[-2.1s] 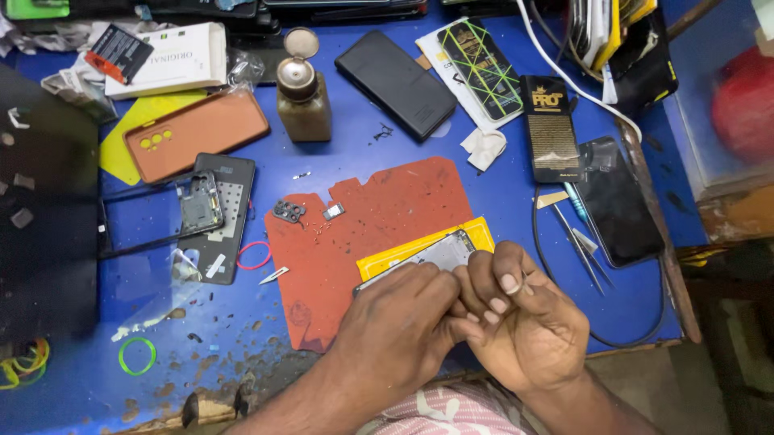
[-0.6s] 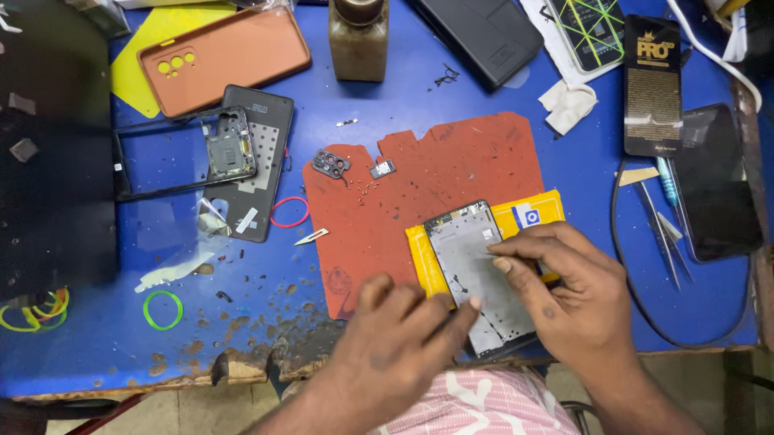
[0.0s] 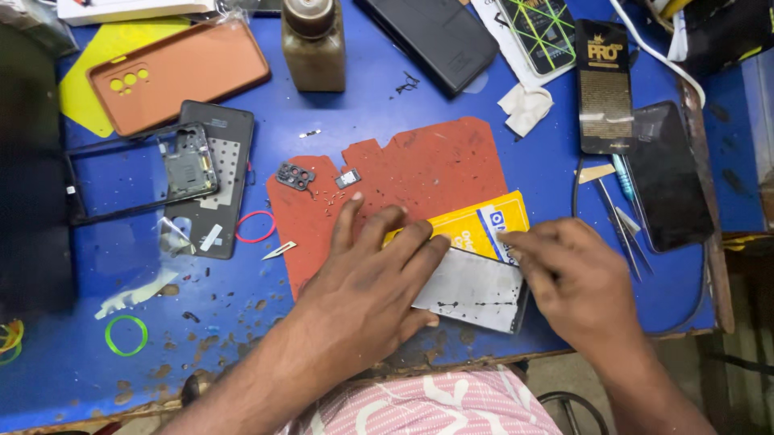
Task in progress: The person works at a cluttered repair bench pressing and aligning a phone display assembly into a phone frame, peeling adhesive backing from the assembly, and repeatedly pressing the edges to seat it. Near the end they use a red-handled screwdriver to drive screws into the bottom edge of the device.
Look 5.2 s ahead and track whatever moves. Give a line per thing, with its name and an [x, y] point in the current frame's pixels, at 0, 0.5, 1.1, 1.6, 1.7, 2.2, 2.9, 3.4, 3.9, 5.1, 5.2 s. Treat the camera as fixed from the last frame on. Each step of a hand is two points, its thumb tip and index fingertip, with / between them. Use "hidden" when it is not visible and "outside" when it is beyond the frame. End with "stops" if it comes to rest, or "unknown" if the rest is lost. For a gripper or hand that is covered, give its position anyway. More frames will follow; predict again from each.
phone display assembly with silver back: [457, 285] [494, 306] [556, 294] [509, 168] [516, 126] outside outside outside hidden hidden hidden
small metal scraping blade: [509, 248] [578, 254] [464, 255] [424, 167] [426, 136] outside outside outside outside hidden hidden
left hand: [427, 324]/[439, 239] [454, 361]/[447, 258] [452, 375]/[421, 195] [419, 271]/[365, 61] [421, 240]/[365, 14] [450, 43]/outside outside outside unknown
right hand: [523, 254]/[514, 236] [604, 265]/[581, 241] [484, 266]/[479, 234] [439, 182]/[440, 142] [441, 152]/[439, 109] outside outside outside outside unknown

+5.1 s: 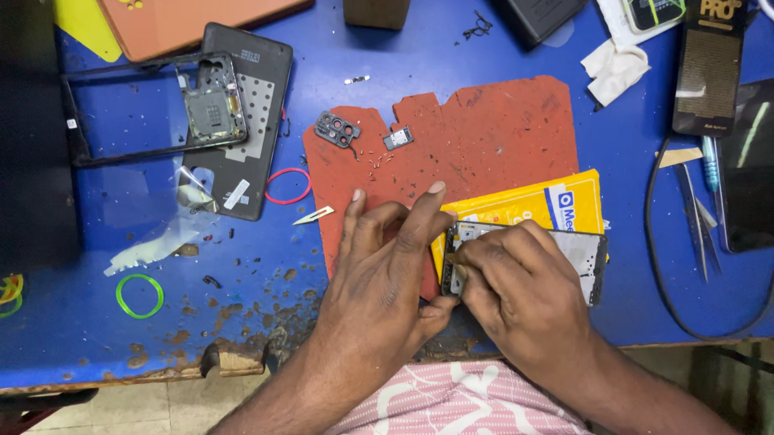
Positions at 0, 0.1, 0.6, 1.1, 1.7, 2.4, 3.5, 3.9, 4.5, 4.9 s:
phone display assembly with silver back: [524, 265] [525, 268] [528, 282] [517, 270] [497, 230] [506, 237] [499, 193] [511, 128] [518, 48] [512, 1]
small metal scraping blade: [458, 273] [457, 289] [455, 301] [446, 296] [434, 271] [448, 251] [435, 194] [444, 151] [451, 59] [447, 22]
left hand: [448, 308]/[435, 186] [448, 312]/[435, 191] [449, 322]/[437, 198] [437, 313]/[425, 181] [425, 290]/[410, 147] [424, 316]/[446, 267] [412, 286]/[441, 237] [423, 232]/[451, 189] [427, 169]/[457, 127] [425, 128]/[458, 87]
right hand: [467, 277]/[464, 257] [466, 291]/[463, 266] [466, 308]/[464, 285] [456, 304]/[453, 280] [446, 288]/[440, 260] [457, 253]/[456, 232] [443, 207]/[443, 182] [455, 158]/[456, 133] [459, 69]/[459, 38] [457, 32]/[458, 1]

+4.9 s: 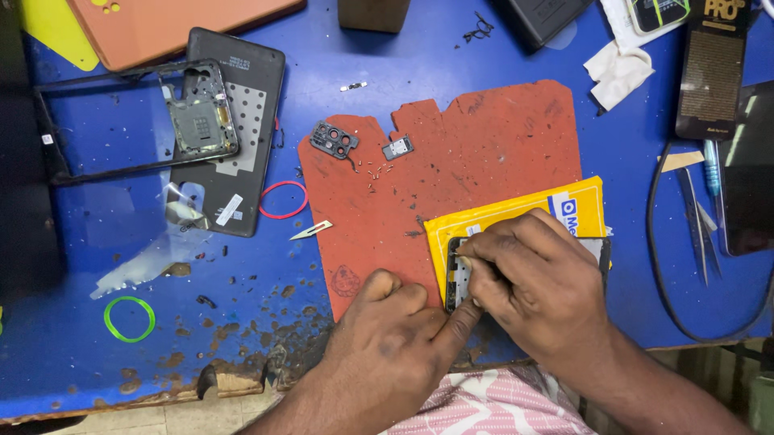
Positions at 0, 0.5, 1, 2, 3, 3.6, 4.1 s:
phone display assembly with silver back: [527, 275] [530, 242] [530, 222] [550, 354] stops
small metal scraping blade: [464, 260] [465, 233] [688, 181] [661, 297] [624, 353] [602, 381] [593, 387]
left hand: [444, 343]/[474, 302] [442, 322]/[476, 277] [441, 298]/[472, 258] [542, 355]/[535, 322] [521, 367]/[510, 344] [495, 389]/[495, 361] [484, 394]/[486, 368]
right hand: [473, 265]/[475, 247] [475, 240]/[475, 218] [686, 188]/[666, 203] [665, 298]/[648, 303] [640, 354]/[613, 354] [627, 388]/[593, 369] [616, 392]/[583, 376]

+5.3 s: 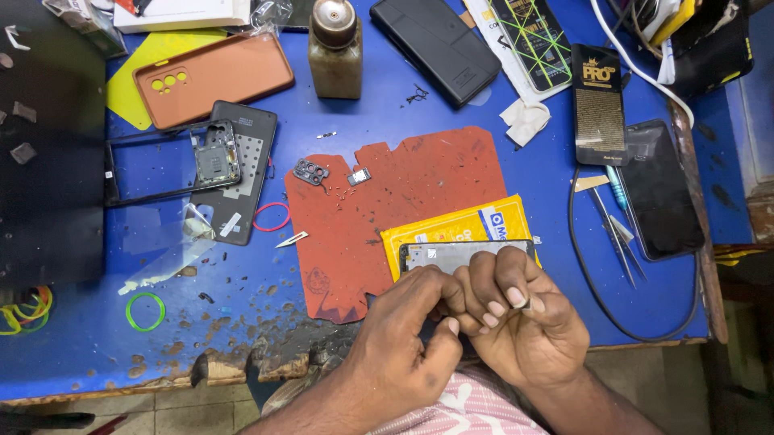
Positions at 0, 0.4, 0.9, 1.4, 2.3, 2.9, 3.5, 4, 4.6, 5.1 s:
phone display assembly with silver back: [467, 272] [467, 272] [474, 293] [465, 278] [468, 281] [469, 288] [468, 298] [464, 312] [474, 324] [472, 337]
small metal scraping blade: [525, 306] [533, 320] [498, 277] [418, 270] [418, 268] [419, 272] [417, 281] [409, 295] [415, 319] [416, 325]
left hand: [450, 327]/[452, 307] [449, 336]/[456, 321] [431, 337]/[420, 271] [404, 331]/[421, 290] [406, 344]/[427, 297] [409, 352]/[422, 316] [406, 361]/[420, 322] [400, 374]/[409, 355] [405, 385]/[418, 366] [404, 399]/[422, 361]
right hand: [539, 296]/[522, 301] [547, 316]/[529, 317] [508, 286]/[511, 270] [431, 270]/[429, 253] [427, 275]/[425, 255] [426, 277]/[425, 260] [424, 284]/[425, 270] [416, 302]/[416, 288] [423, 321]/[421, 305] [425, 327]/[422, 311]

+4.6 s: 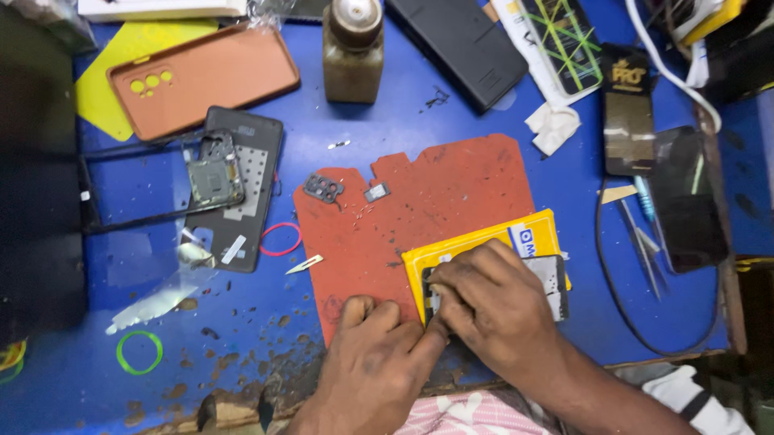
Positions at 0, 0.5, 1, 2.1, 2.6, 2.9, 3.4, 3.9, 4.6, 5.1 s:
phone display assembly with silver back: [495, 292] [495, 304] [488, 309] [489, 333] [482, 336] [473, 342] [467, 332] [467, 321] [483, 304] [493, 290]
small metal scraping blade: [434, 288] [435, 294] [427, 296] [425, 314] [418, 317] [412, 331] [411, 323] [414, 325] [426, 340] [455, 281]
left hand: [422, 356]/[434, 337] [422, 370]/[439, 332] [415, 379]/[432, 338] [421, 380]/[400, 285] [414, 383]/[393, 283] [409, 383]/[382, 285] [406, 379]/[379, 280] [410, 371]/[381, 268] [418, 348]/[403, 247] [434, 348]/[430, 283]
right hand: [442, 290]/[441, 273] [444, 296]/[441, 280] [437, 303]/[433, 287] [434, 323]/[431, 305] [429, 325]/[425, 308] [424, 333]/[420, 319] [422, 331]/[416, 315] [425, 331]/[419, 316] [440, 347]/[433, 326] [467, 285]/[462, 266]

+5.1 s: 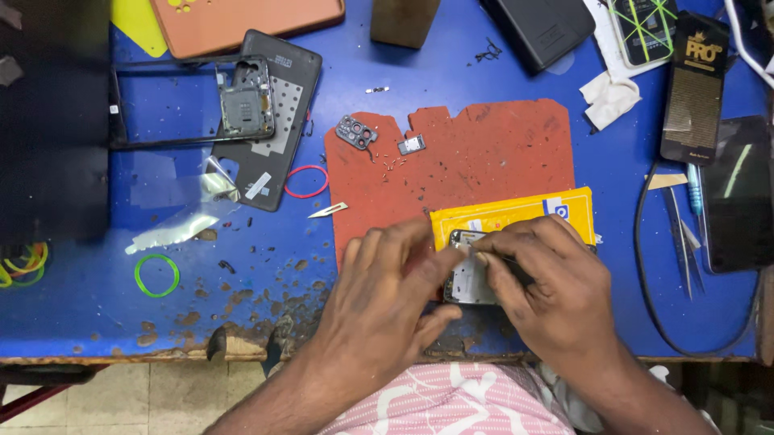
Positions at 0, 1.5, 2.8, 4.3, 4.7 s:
phone display assembly with silver back: [520, 269] [532, 238] [555, 252] [556, 275] [561, 276]
small metal scraping blade: [479, 256] [475, 210] [622, 218] [550, 209] [556, 210]
left hand: [450, 320]/[456, 254] [462, 293]/[478, 270] [494, 303]/[501, 223] [527, 361]/[536, 279] [533, 361]/[542, 281]
right hand: [491, 263]/[489, 242] [481, 218]/[484, 199] [624, 225]/[635, 211] [554, 214]/[561, 202] [559, 215]/[567, 204]

